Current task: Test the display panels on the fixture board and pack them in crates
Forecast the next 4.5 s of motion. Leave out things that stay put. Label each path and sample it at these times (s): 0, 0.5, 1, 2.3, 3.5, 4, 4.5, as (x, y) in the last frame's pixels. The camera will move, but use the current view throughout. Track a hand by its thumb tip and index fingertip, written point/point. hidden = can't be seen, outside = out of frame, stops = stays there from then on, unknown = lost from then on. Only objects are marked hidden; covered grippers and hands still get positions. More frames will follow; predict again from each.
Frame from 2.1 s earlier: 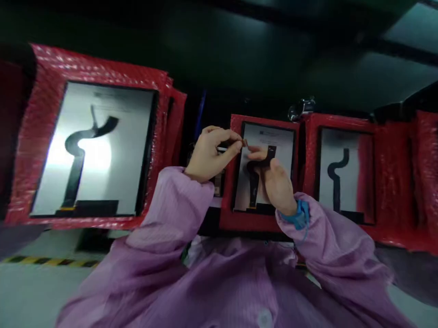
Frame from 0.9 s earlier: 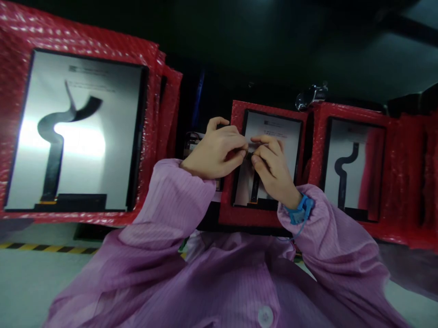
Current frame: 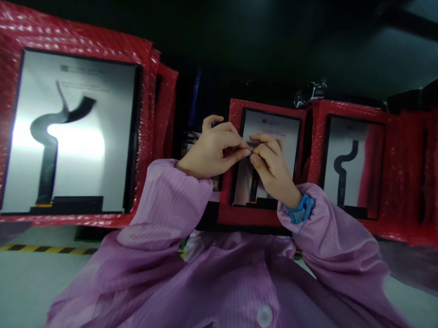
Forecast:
display panel with black flex cable: (267, 159) (269, 161) (268, 162) (271, 164) (213, 164) (211, 160) (209, 156)
left hand: (248, 150)/(243, 155) (250, 146)/(244, 146) (218, 194)/(225, 177) (228, 190)/(226, 173) (182, 166)/(196, 132) unknown
right hand: (251, 156)/(251, 163) (254, 156)/(247, 155) (274, 177)/(274, 169) (285, 189)/(288, 178) (206, 251)/(214, 181) (250, 186)/(245, 158) (263, 205)/(241, 155)

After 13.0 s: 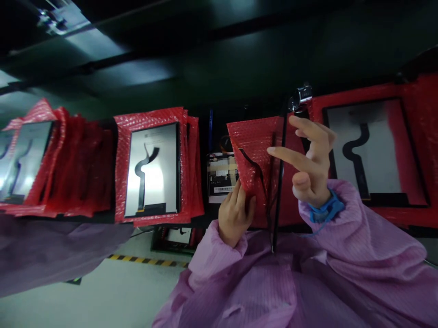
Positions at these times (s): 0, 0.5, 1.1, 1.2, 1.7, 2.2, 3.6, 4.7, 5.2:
display panel with black flex cable: (279, 179) (299, 177) (281, 167) (278, 166) (277, 169) (278, 168) (272, 167) (178, 169) (156, 161)
red bubble wrap sleeve: (263, 173) (263, 173) (263, 173) (263, 173) (263, 173) (263, 173) (270, 177) (169, 178) (154, 169)
orange ribbon cable: hidden hidden (237, 153) (237, 153) (239, 154) (241, 161) (222, 133) stops
left hand: (251, 197)/(248, 182) (248, 196)/(246, 181) (239, 190)/(251, 182) (232, 188)/(242, 186) (239, 150)/(241, 155) (244, 163)/(244, 169) (264, 185)/(258, 162) (146, 198)/(144, 205) (128, 185)/(125, 187)
right hand: (290, 179)/(265, 151) (306, 171)/(306, 159) (309, 164)/(313, 157) (302, 167)/(303, 156) (248, 161)/(248, 161) (250, 169)/(251, 173) (268, 129)/(266, 118) (284, 95)/(291, 78) (292, 108)/(301, 81)

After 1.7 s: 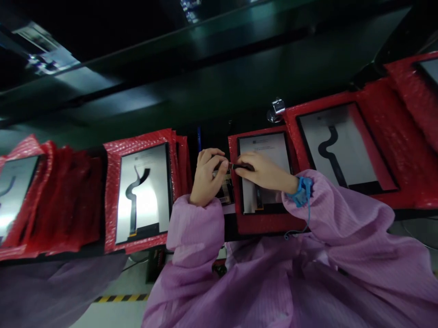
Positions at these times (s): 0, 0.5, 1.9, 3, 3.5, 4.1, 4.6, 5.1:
display panel with black flex cable: (266, 173) (266, 172) (261, 173) (169, 185) (147, 181) (138, 185) stops
red bubble wrap sleeve: (264, 183) (264, 183) (259, 182) (162, 195) (145, 189) (138, 194) stops
test fixture circuit board: (223, 189) (223, 189) (223, 189) (223, 189) (223, 189) (223, 189) (223, 189) (212, 191)
orange ribbon cable: (226, 164) (229, 170) (206, 147) stops
left hand: (226, 160)/(229, 164) (232, 172)/(233, 178) (253, 190)/(244, 169) (138, 218)/(136, 225) (118, 209)/(115, 211) (119, 217)/(115, 206) (256, 191)/(257, 187) (235, 198)/(212, 183)
right hand: (236, 169)/(236, 169) (239, 176)/(241, 180) (251, 138)/(249, 129) (258, 108)/(262, 94) (270, 118)/(274, 95) (267, 123)/(272, 98) (245, 154)/(239, 149) (233, 164)/(231, 164)

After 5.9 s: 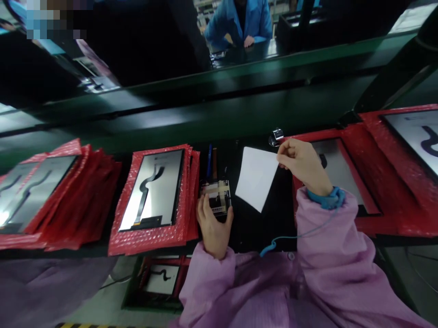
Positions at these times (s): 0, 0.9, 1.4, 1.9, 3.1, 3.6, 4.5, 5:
white printed paper form: (257, 177) (242, 171) (234, 177) (273, 153) (240, 157) (240, 154) (229, 158) (235, 146)
left hand: (229, 206)/(208, 192) (237, 188)/(230, 187) (238, 187)/(231, 176) (253, 186)/(249, 174) (256, 178)/(249, 160) (259, 179)/(252, 161) (234, 170)/(239, 171) (232, 168)/(234, 175)
right hand: (276, 158)/(277, 158) (244, 197)/(243, 149) (244, 171)/(235, 170) (271, 147)/(261, 154) (249, 170)/(243, 160) (248, 173)/(244, 161) (247, 174)/(235, 166) (244, 178)/(235, 168)

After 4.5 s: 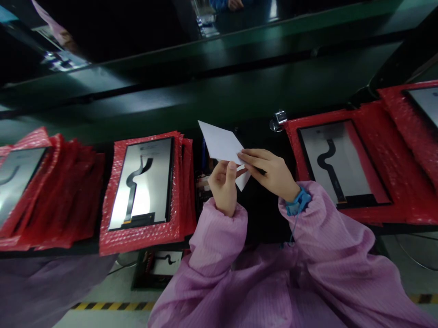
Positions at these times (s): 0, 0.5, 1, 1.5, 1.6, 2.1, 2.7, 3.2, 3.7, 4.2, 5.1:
white printed paper form: (226, 150) (232, 133) (221, 156) (253, 148) (257, 155) (257, 164) (256, 164) (254, 164) (267, 167) (253, 179) (264, 178)
test fixture circuit board: (205, 188) (205, 188) (205, 188) (205, 188) (205, 188) (205, 188) (205, 188) (205, 188) (205, 188) (210, 188) (214, 188)
left hand: (233, 161)/(238, 162) (230, 159)/(233, 166) (242, 167)/(241, 169) (193, 159)/(197, 165) (192, 160)/(195, 170) (201, 160)/(203, 165) (201, 162)/(203, 165) (202, 161)/(203, 165) (232, 192)/(242, 168) (230, 186)/(221, 182) (227, 198)/(198, 176)
right hand: (247, 164)/(234, 156) (244, 169)/(233, 158) (244, 171)/(235, 160) (305, 134)/(306, 150) (314, 136)/(316, 151) (310, 143)/(314, 156) (307, 143)/(310, 155) (305, 144)/(311, 157) (293, 145)/(293, 157) (279, 148)/(265, 172) (283, 167)/(271, 159)

